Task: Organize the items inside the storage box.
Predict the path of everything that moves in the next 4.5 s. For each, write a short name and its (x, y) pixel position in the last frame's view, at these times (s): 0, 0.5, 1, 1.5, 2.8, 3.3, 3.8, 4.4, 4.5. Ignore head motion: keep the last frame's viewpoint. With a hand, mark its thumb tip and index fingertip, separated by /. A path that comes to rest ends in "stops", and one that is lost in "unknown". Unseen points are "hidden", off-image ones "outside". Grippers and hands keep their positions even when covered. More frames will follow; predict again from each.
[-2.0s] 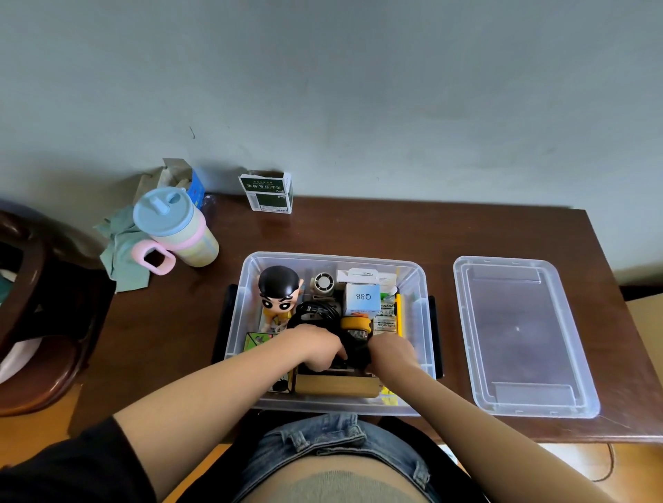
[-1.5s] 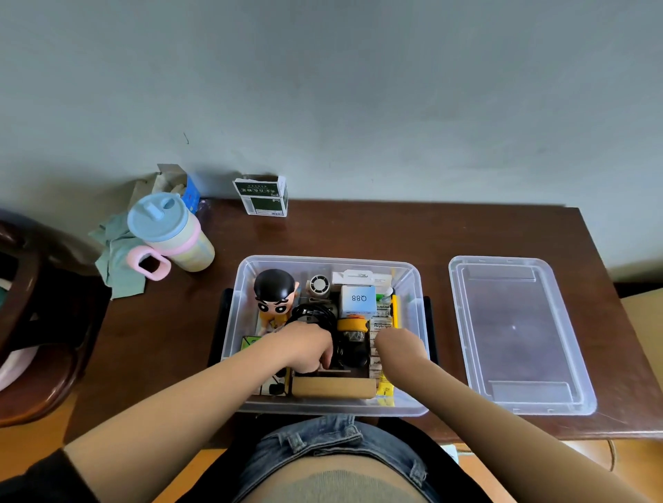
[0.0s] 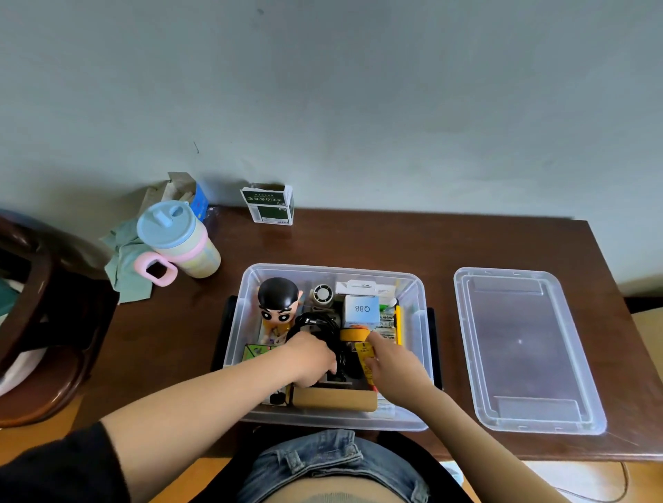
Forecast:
yellow glue tube with red cap: (366, 360) (363, 358) (364, 365) (362, 364) (363, 361) (369, 363) (354, 378) (349, 382) (348, 383)
coiled black cable: (320, 331) (319, 329) (320, 331) (319, 329) (330, 343) (330, 347) (328, 338) (323, 332) (321, 332)
left hand: (316, 359)/(341, 362) (314, 352)/(317, 360) (318, 363)/(331, 366) (318, 358)/(342, 364) (323, 347)/(324, 343) (321, 348)/(323, 338) (316, 350)/(328, 349) (313, 360)/(331, 371) (312, 363)/(331, 372)
right hand: (368, 355)/(367, 348) (364, 349)/(364, 340) (364, 355)/(365, 345) (363, 353)/(364, 347) (364, 351)/(366, 346) (373, 354)/(376, 353) (368, 373)/(363, 377) (387, 373)/(379, 377) (380, 374)/(379, 377)

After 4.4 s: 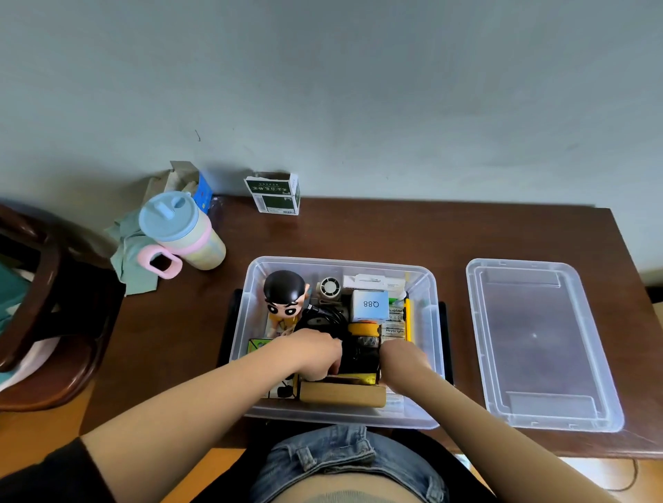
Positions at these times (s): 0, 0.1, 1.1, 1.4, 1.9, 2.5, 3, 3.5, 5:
long yellow pen-like tool: (408, 323) (408, 323) (408, 323) (400, 336) (387, 359) (394, 329) (393, 315) (393, 325) (401, 333)
coiled black cable: (330, 326) (328, 326) (337, 342) stops
left hand: (320, 355)/(339, 365) (319, 357)/(338, 366) (325, 329)/(338, 341) (352, 299)/(367, 288) (362, 308)/(367, 297) (357, 315)/(367, 300) (354, 313)/(368, 296) (353, 311)/(368, 296) (339, 303)/(352, 292)
right hand: (396, 368)/(388, 371) (389, 368)/(387, 372) (402, 336)/(396, 343) (399, 324)/(401, 300) (396, 331)/(395, 323) (400, 356)/(400, 342) (403, 341)/(408, 313) (403, 353)/(395, 352) (388, 367)/(378, 364)

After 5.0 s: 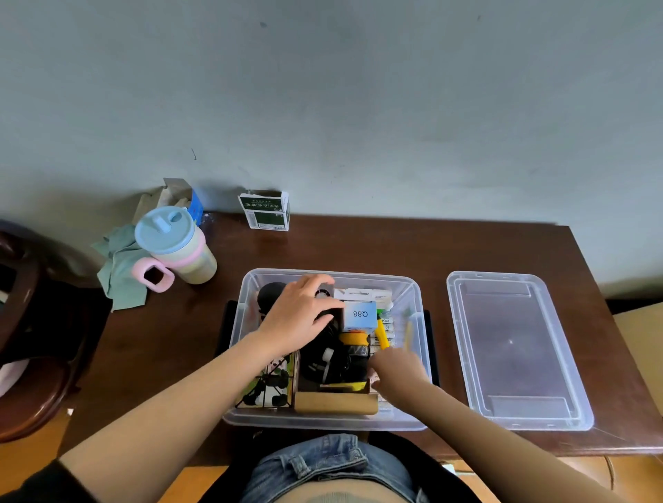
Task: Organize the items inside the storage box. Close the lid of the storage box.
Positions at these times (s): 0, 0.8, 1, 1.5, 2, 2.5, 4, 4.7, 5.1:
clear plastic lid: (515, 347) (515, 347) (515, 347) (515, 347) (515, 347) (512, 349) (454, 290) (333, 333) (337, 337)
left hand: (331, 312)/(343, 302) (242, 315)/(238, 299) (247, 310)/(243, 294) (263, 304)/(265, 282) (502, 331)/(517, 338) (483, 382)/(469, 355) (384, 293)/(375, 271) (240, 313)/(240, 316) (246, 316)/(241, 312)
right hand: (378, 374)/(369, 372) (413, 339)/(418, 325) (416, 330)/(421, 316) (436, 330)/(442, 316) (561, 373)/(553, 361) (572, 401)/(578, 392) (553, 283)/(556, 265) (425, 321)/(427, 327) (430, 326)/(433, 337)

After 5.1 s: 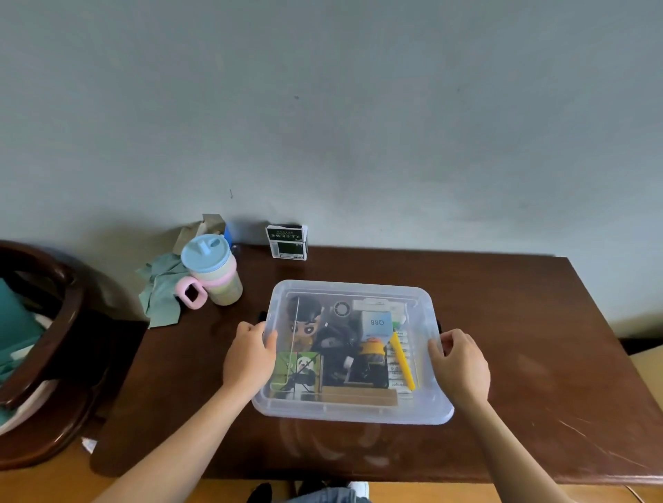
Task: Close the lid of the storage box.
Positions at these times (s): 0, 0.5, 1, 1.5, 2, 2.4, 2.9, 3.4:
left hand: (271, 326)/(267, 324) (294, 305)/(287, 277) (288, 305)/(285, 278) (278, 328)/(251, 314) (288, 335)/(275, 327) (255, 302)/(283, 310) (268, 295)/(273, 306) (264, 299)/(279, 309)
right hand: (437, 338)/(440, 348) (402, 310)/(416, 286) (407, 302)/(418, 282) (429, 333)/(450, 319) (431, 341)/(437, 349) (464, 319)/(427, 325) (453, 315)/(422, 322) (443, 313)/(420, 333)

